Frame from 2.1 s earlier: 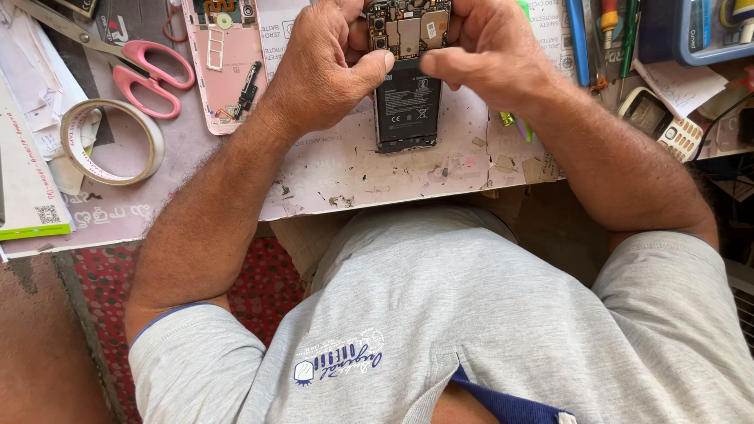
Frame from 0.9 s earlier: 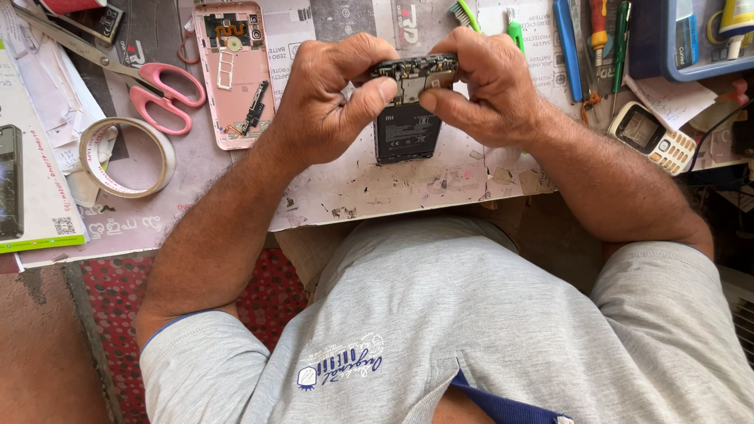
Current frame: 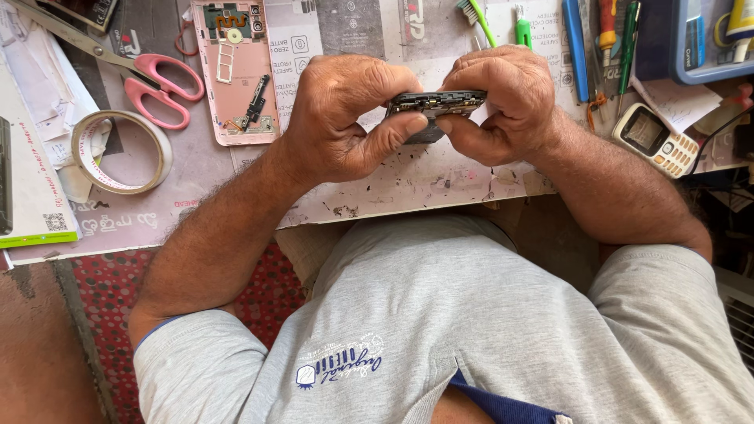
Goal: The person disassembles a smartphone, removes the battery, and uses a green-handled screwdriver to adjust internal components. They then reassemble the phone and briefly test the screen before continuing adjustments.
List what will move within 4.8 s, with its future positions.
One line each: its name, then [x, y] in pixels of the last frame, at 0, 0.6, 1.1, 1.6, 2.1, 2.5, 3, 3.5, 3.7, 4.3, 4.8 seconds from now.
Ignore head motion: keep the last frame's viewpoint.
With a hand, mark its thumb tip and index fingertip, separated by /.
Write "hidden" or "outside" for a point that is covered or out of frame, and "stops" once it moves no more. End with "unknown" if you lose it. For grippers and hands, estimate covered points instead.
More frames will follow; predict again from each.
opened black smartphone with exposed battery: [426, 115] [433, 117] [437, 118] [439, 119] [423, 119] [422, 109] [422, 104] [429, 92] [429, 97] [417, 105] [419, 108]
left hand: [426, 124]/[418, 96] [425, 124]/[423, 103] [426, 121]/[423, 109] [428, 120]/[422, 110] [413, 112]/[410, 92] [415, 105]/[410, 58] [411, 103]/[409, 66] [424, 120]/[422, 66] [421, 123]/[426, 67] [390, 85]/[405, 68] [391, 86]/[401, 74]
right hand: [441, 110]/[452, 91] [421, 136]/[444, 98] [420, 128]/[443, 102] [420, 130]/[442, 103] [437, 122]/[445, 96] [432, 94]/[451, 77] [432, 90]/[457, 79] [464, 75]/[463, 47] [473, 58]/[465, 43] [455, 72]/[452, 54] [453, 82]/[453, 61]

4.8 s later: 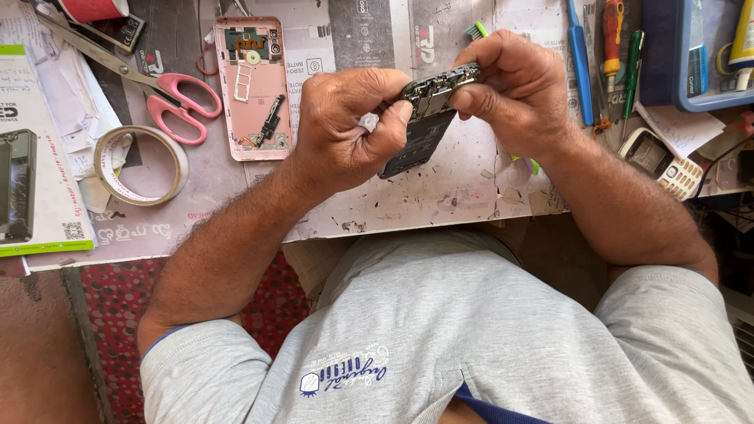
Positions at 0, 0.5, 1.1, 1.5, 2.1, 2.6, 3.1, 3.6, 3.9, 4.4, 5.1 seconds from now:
opened black smartphone with exposed battery: [426, 122] [428, 121] [431, 122] [432, 122] [439, 123] [435, 116] [424, 122] [415, 125] [417, 127] [418, 122] [458, 125]
left hand: [401, 102]/[410, 91] [398, 111]/[414, 99] [404, 113]/[417, 100] [428, 127]/[424, 105] [434, 133]/[431, 113] [445, 139]/[436, 95] [424, 140]/[436, 60] [424, 131]/[426, 52] [426, 129]/[427, 55] [435, 133]/[430, 60] [449, 141]/[444, 114]
right hand: [459, 99]/[459, 80] [451, 115]/[462, 90] [445, 130]/[462, 102] [441, 134]/[457, 102] [445, 136]/[458, 108] [470, 111]/[477, 84] [450, 107]/[464, 55] [427, 121]/[437, 69] [429, 122]/[442, 75] [429, 118]/[448, 65] [448, 145]/[471, 109]

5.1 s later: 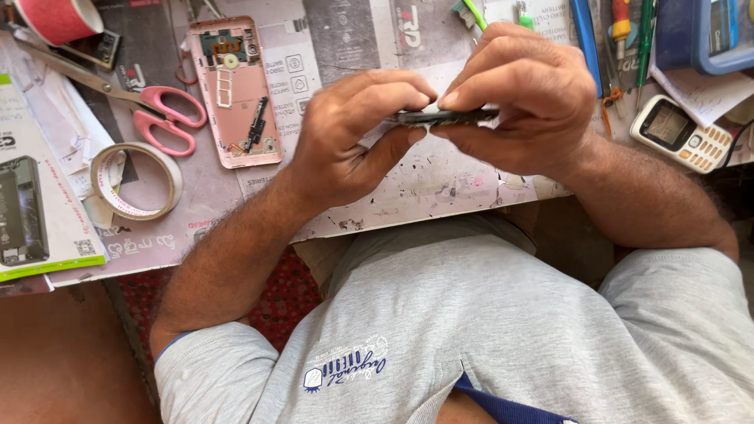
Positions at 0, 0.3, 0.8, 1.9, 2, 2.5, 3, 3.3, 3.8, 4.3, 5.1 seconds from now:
opened black smartphone with exposed battery: [441, 118] [438, 129] [436, 130] [435, 135] [434, 136] [433, 118] [441, 126] [438, 126] [434, 125] [426, 128] [421, 129]
left hand: [433, 135]/[424, 107] [431, 148]/[423, 115] [432, 145]/[419, 115] [435, 148]/[421, 123] [434, 148]/[421, 124] [418, 117]/[417, 85] [413, 124]/[420, 72] [410, 120]/[421, 72] [397, 112]/[416, 74] [396, 100]/[416, 94] [389, 112]/[399, 106]
right hand: [433, 138]/[453, 100] [426, 144]/[440, 111] [425, 147]/[438, 110] [425, 153]/[435, 119] [424, 153]/[433, 120] [469, 83]/[462, 68] [477, 51]/[465, 56] [472, 50]/[462, 55] [471, 54]/[459, 54] [464, 68]/[449, 64] [453, 92]/[445, 81]

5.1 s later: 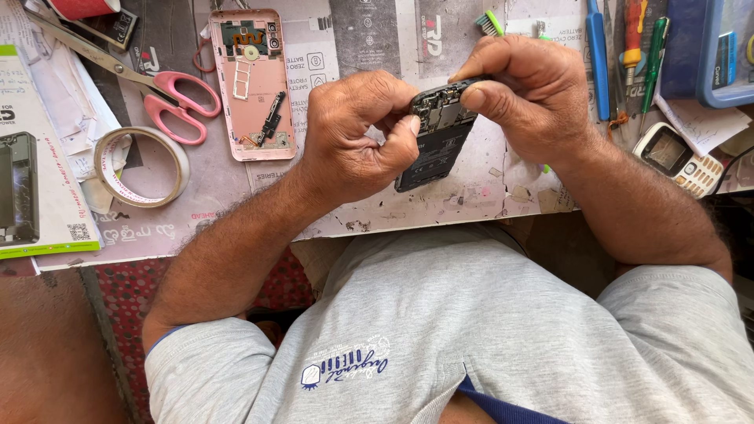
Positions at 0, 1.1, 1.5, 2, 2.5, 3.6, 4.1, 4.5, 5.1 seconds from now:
opened black smartphone with exposed battery: [438, 135] [442, 143] [439, 148] [444, 154] [445, 152] [441, 157] [448, 161] [447, 155] [445, 152]
left hand: [409, 117]/[419, 112] [411, 123]/[420, 120] [409, 138]/[426, 122] [427, 151]/[428, 137] [426, 149]/[425, 134] [410, 160]/[425, 139] [422, 167]/[430, 150] [437, 168]/[435, 150] [430, 164]/[430, 149]
right hand: [472, 102]/[463, 92] [446, 130]/[450, 110] [441, 140]/[453, 119] [436, 161]/[450, 139] [435, 162]/[457, 138] [443, 165]/[458, 142] [447, 169]/[458, 143] [455, 158]/[458, 133] [452, 157]/[454, 130]

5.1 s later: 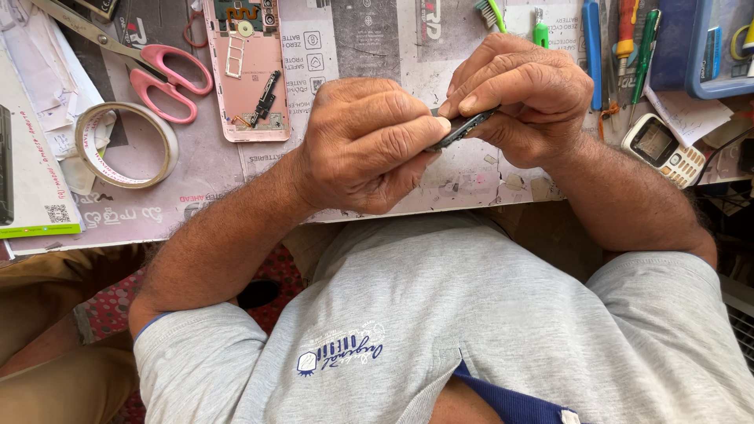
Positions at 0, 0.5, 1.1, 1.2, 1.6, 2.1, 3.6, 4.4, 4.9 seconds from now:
opened black smartphone with exposed battery: [459, 131] [436, 108] [440, 122] [440, 127] [441, 134] [437, 126] stops
left hand: [444, 144]/[447, 126] [427, 125]/[423, 99] [415, 94]/[436, 79] [419, 83]/[440, 75] [418, 84]/[432, 85] [406, 96]/[420, 98] [405, 101]/[414, 95] [409, 92]/[415, 95] [418, 101]/[422, 84]
right hand: [465, 137]/[468, 109] [454, 99]/[471, 80] [488, 73]/[471, 51] [485, 72]/[465, 55] [478, 88]/[461, 71] [460, 100]/[455, 83] [446, 109]/[450, 96] [446, 109]/[453, 103] [452, 101]/[456, 97]

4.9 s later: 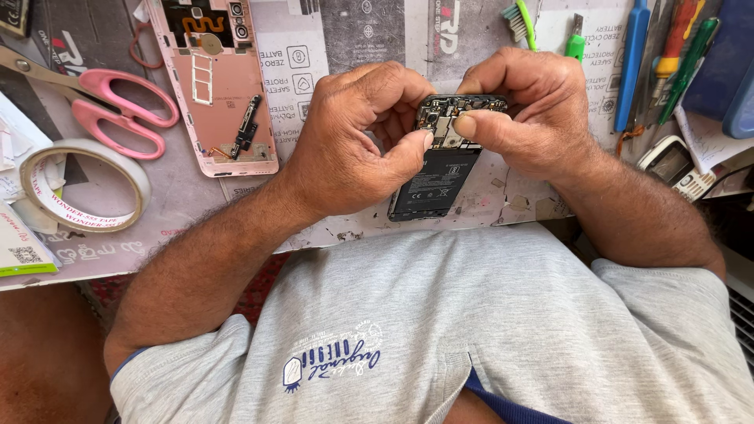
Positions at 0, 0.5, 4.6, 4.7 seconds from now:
opened black smartphone with exposed battery: [443, 155] [441, 160] [401, 200] [401, 200]
lime-green handled screwdriver: hidden hidden [499, 118] [520, 101]
left hand: [425, 130]/[432, 113] [417, 124]/[426, 75] [366, 142]/[366, 110] [374, 153]/[373, 114]
right hand: [465, 122]/[469, 112] [458, 118]/[466, 104] [492, 128]/[568, 48] [515, 102]/[637, 12]

